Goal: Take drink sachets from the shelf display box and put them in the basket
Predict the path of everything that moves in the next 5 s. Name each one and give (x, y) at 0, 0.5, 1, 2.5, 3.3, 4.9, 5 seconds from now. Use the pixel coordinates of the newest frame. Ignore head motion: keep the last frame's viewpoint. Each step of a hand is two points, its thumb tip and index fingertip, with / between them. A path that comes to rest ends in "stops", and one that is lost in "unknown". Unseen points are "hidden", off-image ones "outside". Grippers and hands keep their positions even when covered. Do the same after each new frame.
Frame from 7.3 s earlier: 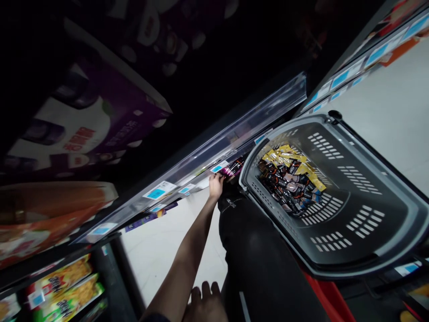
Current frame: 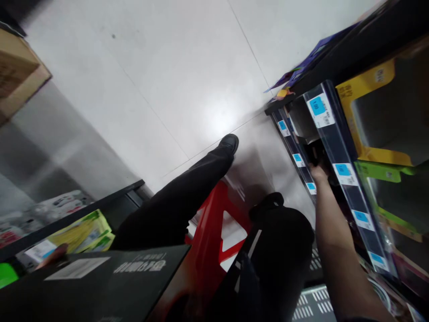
right hand: (311, 164)/(318, 162) (302, 173)/(306, 169) unknown

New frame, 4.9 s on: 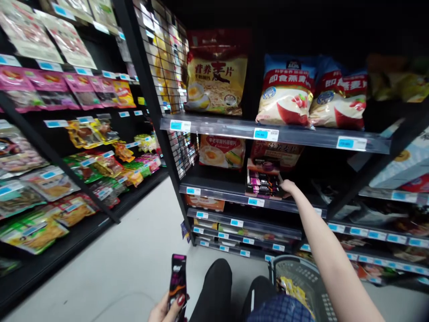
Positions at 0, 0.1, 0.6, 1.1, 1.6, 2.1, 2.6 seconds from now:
black and purple drink sachet: hidden (188, 287) (276, 298) outside outside outside outside
right hand: (278, 178)/(281, 178) (280, 180)/(284, 179) (274, 279)/(268, 280) (318, 292)/(305, 305) (314, 286)/(297, 284) (315, 291)/(294, 288) (327, 300)/(300, 292)

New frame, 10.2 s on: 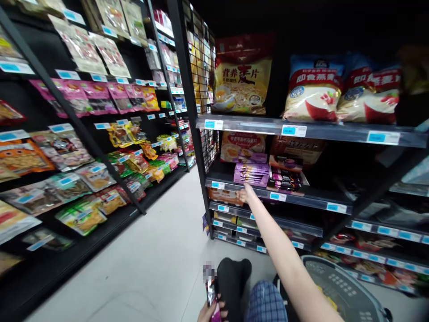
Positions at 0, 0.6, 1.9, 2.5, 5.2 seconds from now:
black and purple drink sachet: hidden outside outside (336, 288) hidden
right hand: (241, 185)/(238, 187) (357, 304)/(347, 293) (372, 286)/(377, 302) (334, 280)/(328, 280) unknown

